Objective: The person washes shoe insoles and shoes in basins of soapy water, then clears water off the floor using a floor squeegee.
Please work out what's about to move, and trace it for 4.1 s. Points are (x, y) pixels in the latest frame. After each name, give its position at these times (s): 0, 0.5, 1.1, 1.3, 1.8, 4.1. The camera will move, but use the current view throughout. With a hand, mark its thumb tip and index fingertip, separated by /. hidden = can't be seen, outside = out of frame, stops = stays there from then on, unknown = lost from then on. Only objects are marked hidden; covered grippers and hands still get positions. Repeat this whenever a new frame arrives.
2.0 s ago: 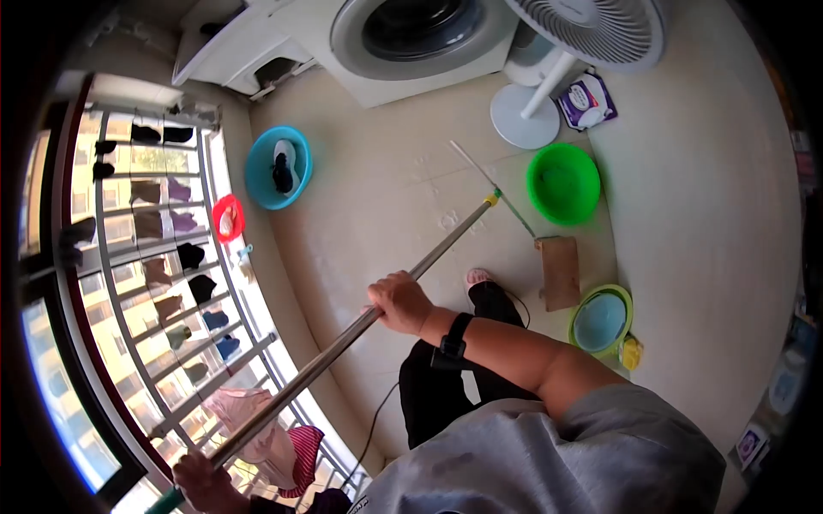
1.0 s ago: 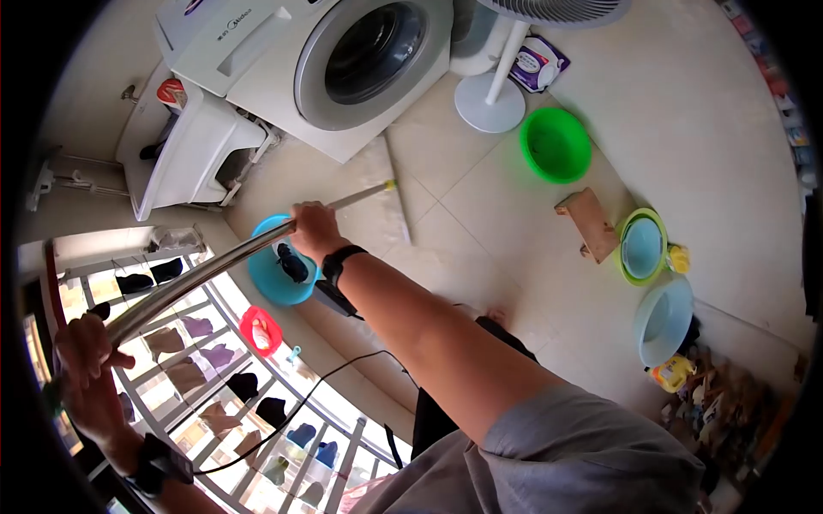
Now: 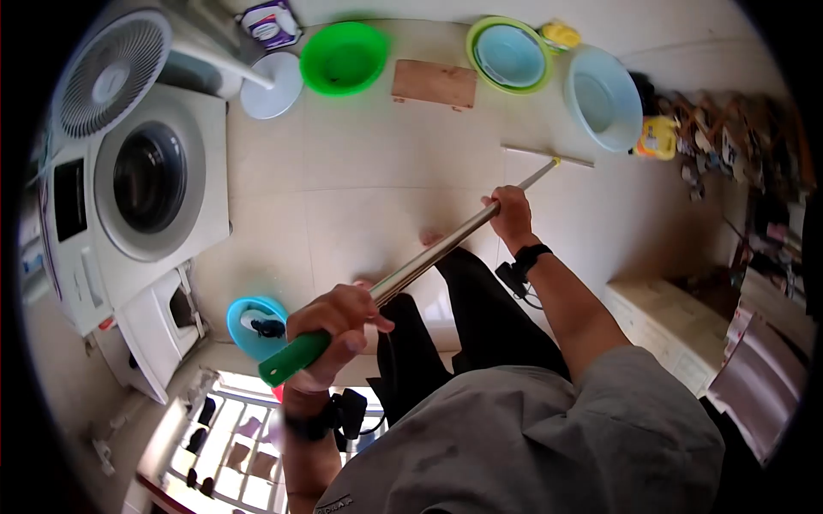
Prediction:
long-handled floor squeegee: (450, 242) (292, 304) (187, 386) (213, 383) (273, 312) (185, 406)
left hand: (360, 338)/(345, 344) (160, 425)/(155, 414) unknown
right hand: (484, 197)/(492, 200) (353, 238)/(360, 242) (203, 358)/(201, 351) (245, 330)/(245, 325) (326, 248)/(326, 248) (273, 226)/(273, 216)

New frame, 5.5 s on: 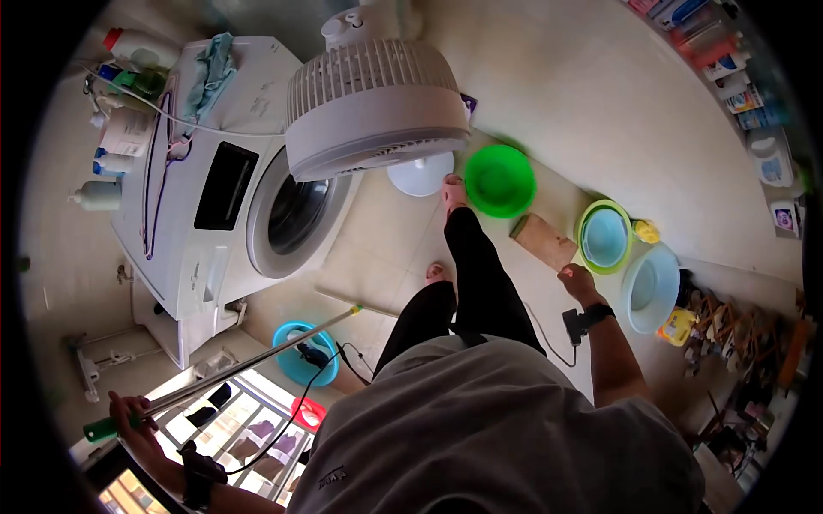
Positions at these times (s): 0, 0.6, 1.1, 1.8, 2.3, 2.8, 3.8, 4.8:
long-handled floor squeegee: (251, 362) (265, 361) (372, 387) (488, 311) (400, 407) (421, 412) (364, 445) (336, 450)
right hand: (559, 271)/(563, 270) (550, 254)/(553, 253) (439, 346)/(427, 330) (486, 259)/(485, 258) (409, 380)/(408, 378) (420, 382)/(418, 380) (363, 419)/(361, 417) (385, 395)/(368, 387)

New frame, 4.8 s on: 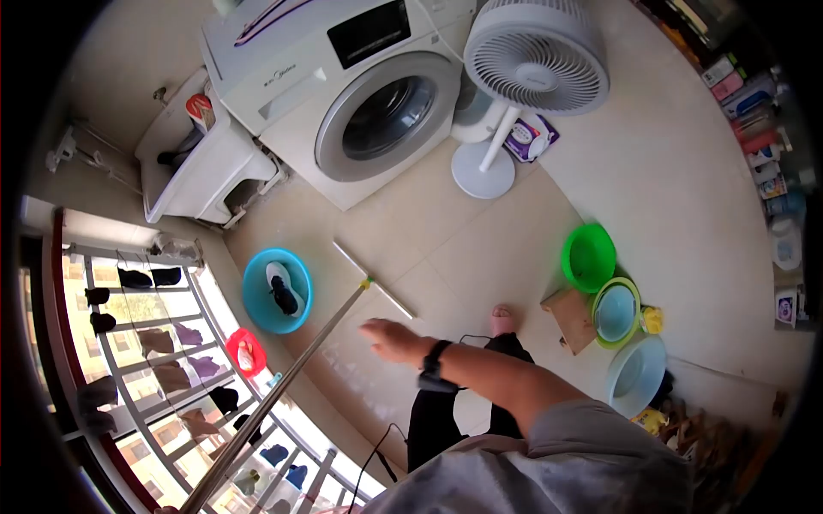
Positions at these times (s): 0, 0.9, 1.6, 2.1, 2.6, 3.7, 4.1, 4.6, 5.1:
long-handled floor squeegee: (289, 377) (370, 270) (344, 312) (377, 288) (476, 161) (481, 104) (488, 95) (534, 57) (504, 96)
white pedestal fan: (530, 75) (509, 83) (559, 91) (581, 87) (610, 99) (625, 149) (626, 170) (605, 158) (631, 139)
left hand: outside (94, 456)/(140, 473) unknown
right hand: (374, 345)/(361, 327) (525, 118)/(520, 110) (570, 125)/(570, 118) (594, 120)/(595, 115) (618, 129)/(619, 126) (614, 188)/(616, 185) (613, 216)/(616, 214) (603, 197)/(606, 196) (557, 198)/(563, 187)

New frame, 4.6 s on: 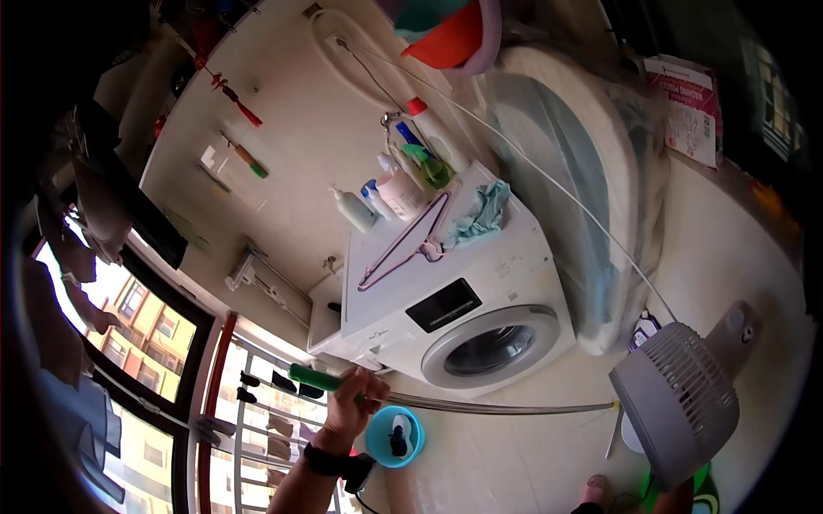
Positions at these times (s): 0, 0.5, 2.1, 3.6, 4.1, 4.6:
long-handled floor squeegee: (469, 409) (484, 411) (461, 454) (402, 467) (402, 488) (361, 500)
left hand: (361, 366)/(365, 388) (358, 371)/(362, 392) (279, 425)/(291, 432) (259, 471)/(257, 484) (228, 496)/(233, 504) (214, 501)/(212, 508)
right hand: (679, 433)/(686, 430) (606, 448)/(621, 435) (494, 442)/(498, 446) (429, 457)/(433, 457) (430, 478)/(433, 476) (379, 496)/(380, 494)

